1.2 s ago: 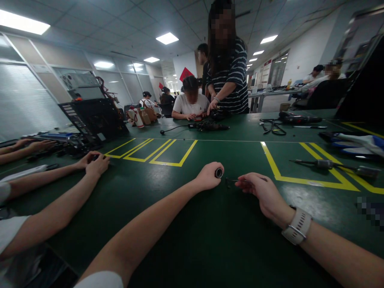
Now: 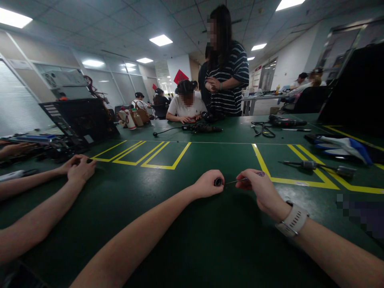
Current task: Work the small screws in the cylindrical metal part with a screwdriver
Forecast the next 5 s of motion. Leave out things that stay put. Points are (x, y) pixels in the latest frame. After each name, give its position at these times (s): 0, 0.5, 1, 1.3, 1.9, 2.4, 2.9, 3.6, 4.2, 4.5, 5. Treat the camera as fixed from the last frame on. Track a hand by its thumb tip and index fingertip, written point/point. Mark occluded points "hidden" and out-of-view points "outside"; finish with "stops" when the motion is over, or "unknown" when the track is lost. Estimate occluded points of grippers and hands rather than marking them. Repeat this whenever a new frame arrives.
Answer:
small purple-handled screwdriver: (245, 178) (247, 176) (279, 138) (301, 161) (307, 152) (281, 140) (224, 179) (240, 181) (232, 187) (227, 179) (228, 182)
cylindrical metal part with shaft: (218, 182) (218, 182) hidden hidden hidden (285, 173) stops
cylindrical metal part with shaft: (308, 165) (308, 165) (308, 165) (298, 164) (281, 162) (269, 160) (215, 171) (210, 179) stops
left hand: (223, 188)/(224, 186) (230, 190)/(230, 181) (234, 185)/(232, 186) (261, 181)/(257, 180) (306, 178)/(299, 175) (275, 164)/(276, 164) (216, 176)/(217, 166) (213, 174)/(214, 170) stops
right hand: (240, 175)/(238, 179) (243, 171)/(242, 175) (266, 139)/(267, 143) (302, 166)/(298, 162) (307, 158)/(303, 155) (273, 145)/(275, 142) (216, 182)/(216, 179) (235, 172)/(228, 181) (223, 183)/(220, 191) (229, 174)/(224, 179) (226, 176)/(221, 181)

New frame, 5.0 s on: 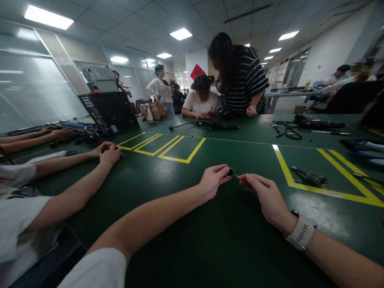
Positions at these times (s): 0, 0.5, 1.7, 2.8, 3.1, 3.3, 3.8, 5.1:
small purple-handled screwdriver: (246, 180) (246, 179) (246, 178) (249, 185) (248, 185) (250, 186) (252, 186) (243, 182)
left hand: (228, 168)/(229, 166) (226, 167)/(226, 164) (230, 181)/(227, 170) (225, 178)/(225, 177) (223, 178)/(224, 178) (222, 177)/(223, 178) (221, 176)/(223, 176) (224, 179)/(223, 179)
right hand: (244, 174)/(238, 178) (244, 175)/(239, 175) (248, 173)/(243, 175) (241, 181)/(236, 185) (240, 180)/(235, 185) (243, 179)/(238, 185) (246, 179)/(242, 187) (243, 177)/(237, 181)

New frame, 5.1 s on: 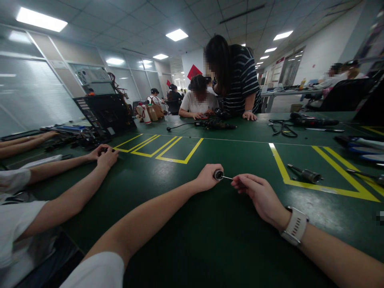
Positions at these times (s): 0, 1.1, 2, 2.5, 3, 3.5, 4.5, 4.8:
small purple-handled screwdriver: (239, 181) (241, 181) (250, 179) (254, 180) (251, 178) (245, 185) (239, 180) (243, 180)
right hand: (239, 176)/(234, 180) (241, 173)/(237, 178) (249, 170)/(248, 177) (252, 170)/(252, 177) (246, 171)/(245, 175) (236, 181)/(230, 181) (242, 176)/(234, 178) (246, 174)/(239, 178)

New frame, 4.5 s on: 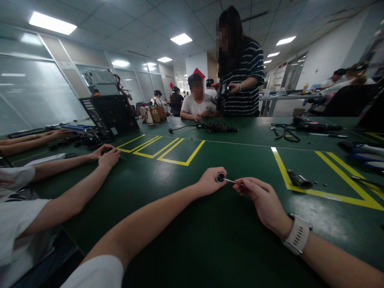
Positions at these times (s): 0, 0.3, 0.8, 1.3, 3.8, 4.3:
small purple-handled screwdriver: (241, 184) (245, 184) (257, 182) (252, 182) hidden (303, 159)
cylindrical metal part with shaft: (220, 178) (221, 178) (224, 179) (230, 183) (323, 176) hidden
left hand: (229, 183)/(224, 180) (231, 183)/(224, 180) (229, 187)/(228, 178) (230, 188)/(232, 181) (323, 190)/(318, 190) (313, 192)/(310, 191)
right hand: (244, 180)/(236, 182) (249, 178)/(241, 182) (248, 177)/(246, 178) (242, 177)/(240, 176) unknown

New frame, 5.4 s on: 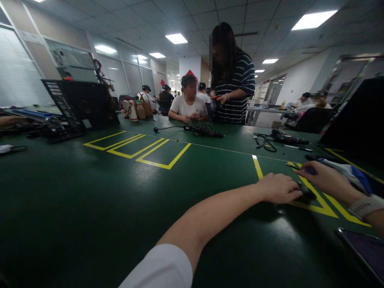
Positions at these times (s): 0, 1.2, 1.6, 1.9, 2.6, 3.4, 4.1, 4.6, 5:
small purple-handled screwdriver: hidden (242, 200) (231, 207) (229, 195) (230, 196) (236, 199) (237, 201) stops
cylindrical metal part with shaft: (305, 193) (207, 184) (210, 188) (208, 186) (209, 186) (209, 187) (211, 189) (212, 186) (210, 183)
left hand: (302, 194)/(295, 193) (216, 190)/(213, 184) (214, 189)/(212, 189) (214, 189)/(212, 188) (215, 190)/(212, 188) (210, 190)/(212, 188) (208, 191)/(212, 183) (210, 189)/(214, 185) (208, 187)/(213, 184)

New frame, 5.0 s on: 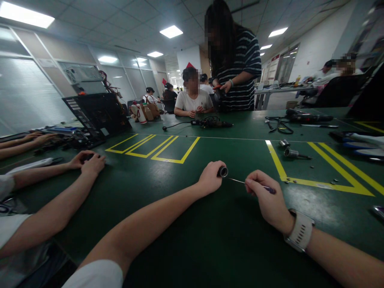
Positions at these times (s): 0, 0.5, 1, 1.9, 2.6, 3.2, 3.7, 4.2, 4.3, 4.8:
small purple-handled screwdriver: (254, 186) (247, 190) (245, 180) (247, 177) (250, 179) (255, 181) (259, 185) (249, 185) (247, 183) (245, 180)
cylindrical metal part with shaft: (223, 171) (226, 175) (225, 174) (224, 173) (224, 174) (224, 176) (226, 175) (226, 179) (226, 179) (224, 176)
left hand: (222, 175)/(226, 172) (230, 180)/(229, 174) (228, 178)/(228, 174) (228, 177)/(228, 174) (226, 178)/(228, 175) (231, 184)/(230, 178) (230, 181)/(229, 175) (227, 181)/(230, 179) (228, 181)/(229, 179) (226, 178)/(227, 176)
right hand: (246, 180)/(247, 188) (237, 185)/(236, 189) (243, 175)/(243, 181) (245, 172)/(247, 177) (249, 172)/(251, 178) (248, 176)/(251, 182) (251, 178)/(252, 186) (240, 180)/(243, 190) (243, 176)/(245, 186) (243, 174)/(243, 181)

